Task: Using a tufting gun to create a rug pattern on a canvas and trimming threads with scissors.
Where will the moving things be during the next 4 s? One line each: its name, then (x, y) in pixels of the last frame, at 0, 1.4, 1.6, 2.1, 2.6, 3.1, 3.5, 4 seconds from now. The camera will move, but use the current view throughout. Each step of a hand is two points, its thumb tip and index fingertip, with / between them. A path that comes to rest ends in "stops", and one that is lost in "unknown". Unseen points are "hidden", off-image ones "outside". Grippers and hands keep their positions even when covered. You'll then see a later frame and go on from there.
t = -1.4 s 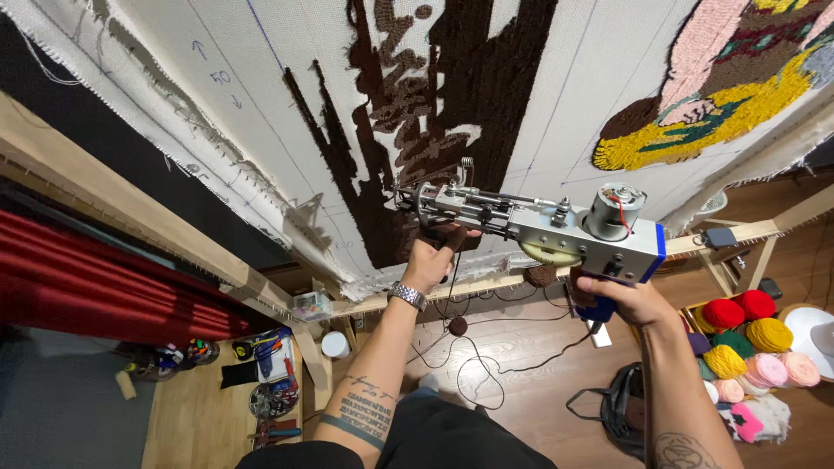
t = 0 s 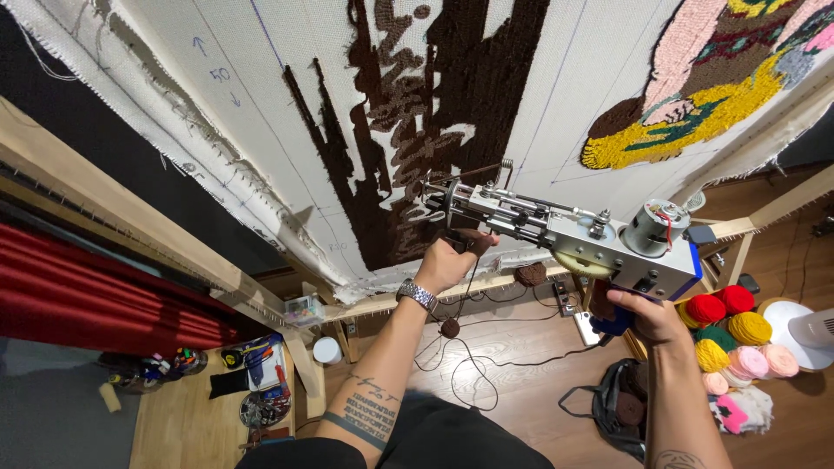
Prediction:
silver and blue tufting gun: (584, 242) (487, 232) (488, 233) (483, 229) (455, 215) (443, 214) stops
left hand: (486, 244)/(493, 242) (424, 202)/(417, 207) (424, 203)/(418, 207) (419, 198)/(416, 204) (403, 176)/(393, 200) (399, 169)/(392, 193) (396, 165)/(393, 186) (397, 160)/(391, 183)
right hand: (617, 297)/(614, 278) (483, 291)/(482, 277) (486, 292)/(484, 277) (480, 289)/(479, 274) (448, 279)/(455, 264) (433, 278)/(442, 266) (430, 275)/(443, 260) (432, 276)/(439, 275)

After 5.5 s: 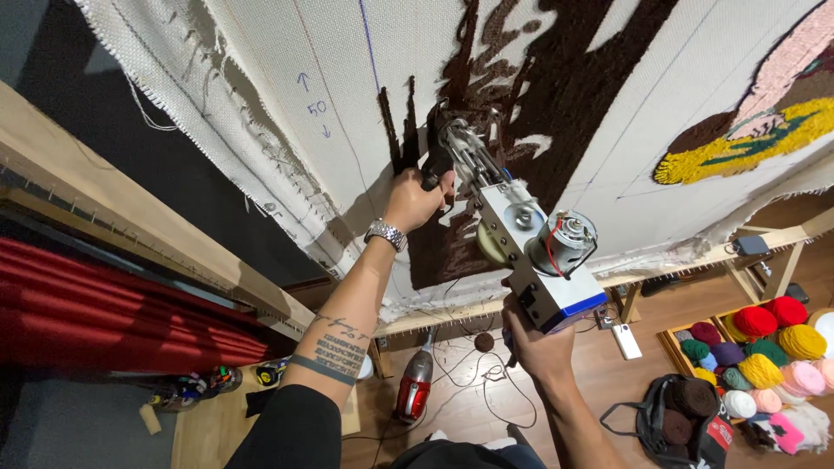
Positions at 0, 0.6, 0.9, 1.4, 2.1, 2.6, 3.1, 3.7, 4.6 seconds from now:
silver and blue tufting gun: (519, 232) (525, 224) (548, 231) (624, 254) (647, 263) (636, 263) (595, 265) (603, 265) (587, 259)
left hand: (455, 173)/(447, 185) (458, 166)/(449, 190) (489, 195)/(491, 188) (535, 213)/(544, 215) (439, 161)/(451, 171) (465, 218)/(459, 223) (520, 241)/(514, 237) (521, 245)/(509, 254) (518, 246)/(511, 244)
right hand: (506, 305)/(509, 290) (513, 304)/(517, 295) (547, 306)/(551, 292) (621, 333)/(619, 315) (643, 346)/(635, 306) (635, 342)/(629, 308) (609, 344)/(605, 326) (614, 340)/(606, 319) (601, 333)/(590, 312)

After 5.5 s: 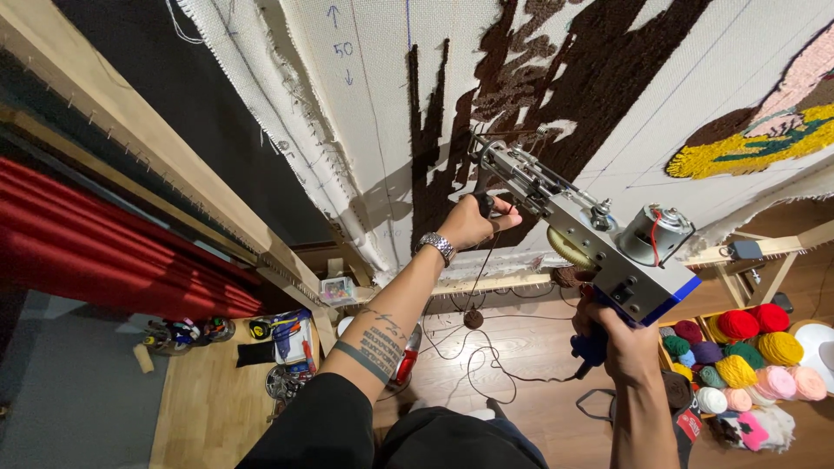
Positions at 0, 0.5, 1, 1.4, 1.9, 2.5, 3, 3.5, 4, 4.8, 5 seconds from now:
silver and blue tufting gun: (589, 237) (583, 232) (530, 222) (529, 223) (540, 218) (541, 220) (571, 229) (597, 241) (614, 238) (583, 237) (582, 237)
left hand: (519, 219)/(512, 218) (516, 217)/(510, 213) (492, 193)/(481, 202) (486, 190)/(474, 186) (489, 182)/(453, 165) (491, 183)/(449, 170) (512, 198)/(509, 206) (528, 202)/(516, 204) (536, 198)/(526, 199) (520, 216)/(514, 219) (520, 216)/(513, 220)
right hand: (591, 308)/(591, 298) (586, 304)/(581, 283) (534, 289)/(540, 275) (519, 288)/(520, 276) (524, 286)/(525, 272) (529, 287)/(533, 274) (576, 305)/(576, 293) (593, 323)/(593, 305) (611, 321)/(609, 303) (587, 316)/(573, 291) (586, 314)/(571, 288)

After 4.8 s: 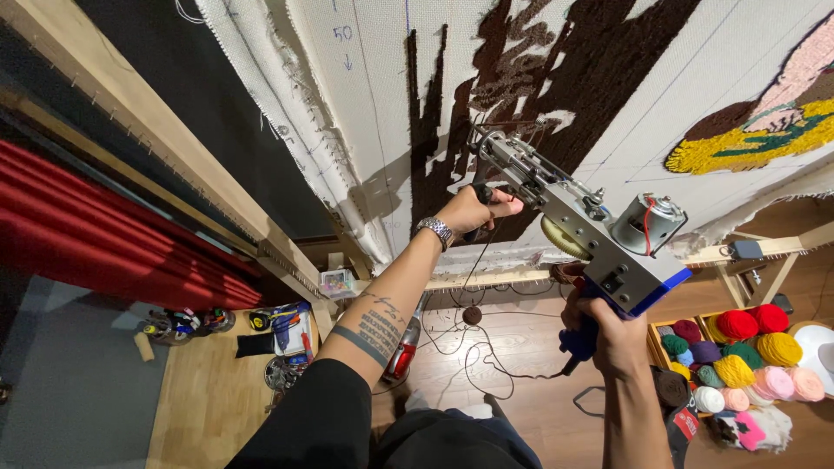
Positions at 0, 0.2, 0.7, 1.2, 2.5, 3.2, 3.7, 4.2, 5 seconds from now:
silver and blue tufting gun: (582, 227) (581, 227) (579, 224) (552, 211) (541, 206) (523, 198) (531, 191) (590, 208) (587, 219)
left hand: (520, 206)/(515, 209) (521, 205)/(514, 209) (519, 200)/(509, 202) (506, 181)/(497, 187) (492, 168)/(449, 155) (476, 163)/(441, 158) (483, 160)/(472, 161) (523, 167)/(510, 175) (524, 192)/(522, 198)
right hand: (583, 304)/(570, 280) (582, 303)/(569, 277) (578, 298)/(565, 274) (546, 278)/(545, 263) (525, 271)/(528, 257) (512, 266)/(516, 257) (522, 261)/(528, 252) (584, 289)/(585, 275) (590, 296)/(588, 278)

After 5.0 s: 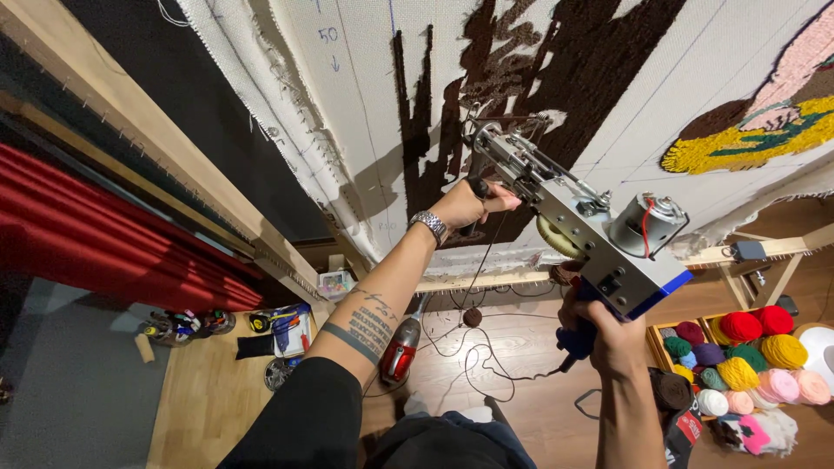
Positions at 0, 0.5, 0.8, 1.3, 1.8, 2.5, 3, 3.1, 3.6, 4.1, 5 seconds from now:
silver and blue tufting gun: (580, 228) (572, 224) (573, 223) (572, 223) (569, 220) (530, 214) (530, 218) (530, 217) (533, 212) (565, 229) (571, 236)
left hand: (517, 200)/(515, 206) (507, 209)/(494, 215) (505, 210)/(491, 214) (507, 209)/(492, 216) (512, 208)/(509, 204) (485, 186)/(473, 186) (485, 184)/(451, 164) (485, 185)/(450, 163) (488, 179)/(451, 159) (509, 195)/(493, 203) (516, 203)/(512, 211)
right hand: (582, 306)/(581, 288) (572, 305)/(569, 285) (575, 305)/(572, 288) (573, 306)/(567, 285) (569, 300)/(565, 282) (520, 287)/(527, 275) (511, 286)/(515, 274) (511, 284)/(516, 273) (512, 283)/(515, 270) (553, 313)/(553, 282) (567, 316)/(561, 286)

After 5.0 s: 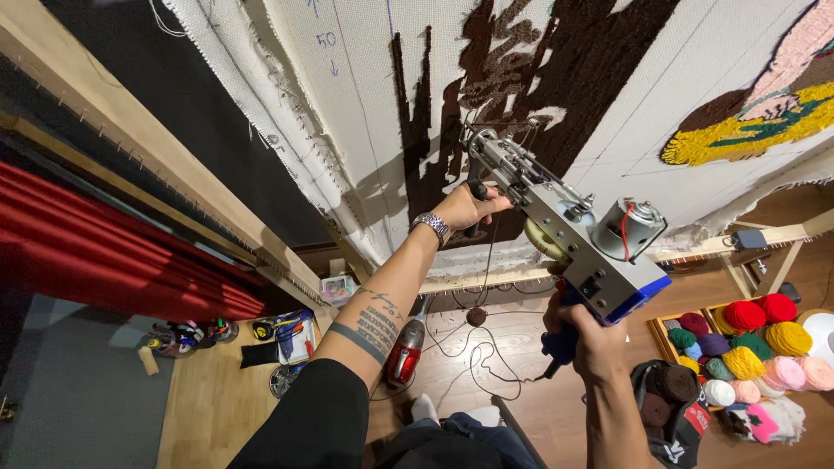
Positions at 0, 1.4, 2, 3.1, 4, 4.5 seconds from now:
silver and blue tufting gun: (567, 232) (524, 212) (522, 214) (570, 230) (609, 242) (591, 241)
left hand: (511, 201)/(508, 210) (478, 189)/(448, 173) (475, 186)/(444, 166) (508, 194)/(499, 198) (455, 126)/(471, 135) (496, 215)/(500, 188)
right hand: (566, 310)/(558, 281) (514, 283)/(516, 265) (507, 280)/(511, 265) (567, 306)/(563, 286) (600, 331)/(595, 301) (592, 327)/(588, 306)

